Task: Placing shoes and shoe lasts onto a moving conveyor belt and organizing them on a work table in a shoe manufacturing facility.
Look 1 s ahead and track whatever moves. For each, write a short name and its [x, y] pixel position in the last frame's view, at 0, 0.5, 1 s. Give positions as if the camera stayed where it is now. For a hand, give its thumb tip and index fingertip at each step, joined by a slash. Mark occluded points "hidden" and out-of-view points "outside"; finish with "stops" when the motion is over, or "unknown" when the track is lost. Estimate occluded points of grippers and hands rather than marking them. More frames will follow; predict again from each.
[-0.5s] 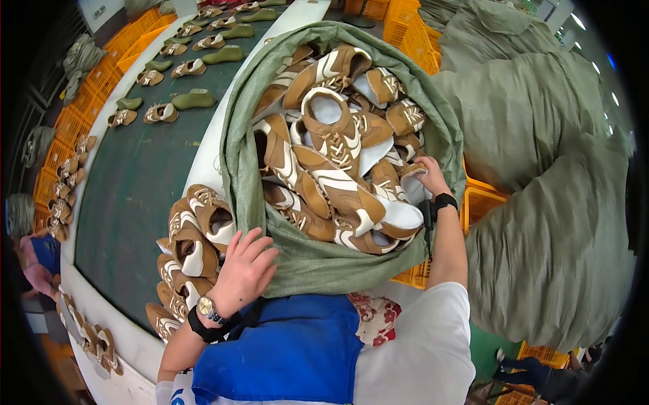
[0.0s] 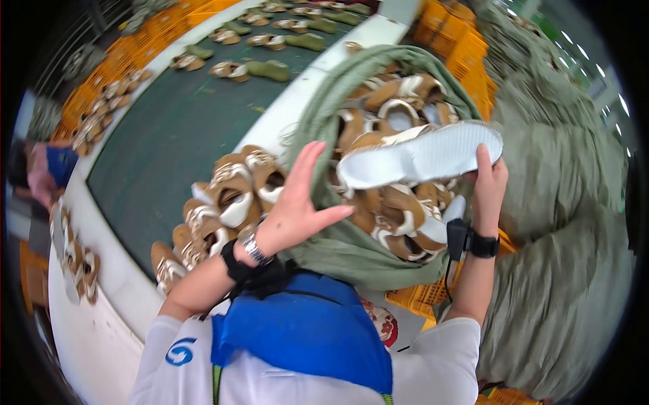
brown and white sneaker: [421, 155] [171, 223] [100, 330]
left hand: [343, 210]/[323, 151] [150, 267]/[144, 240] [112, 332]/[107, 350]
right hand: [483, 147]/[475, 147] [276, 158]/[276, 139] [187, 222]/[186, 216]

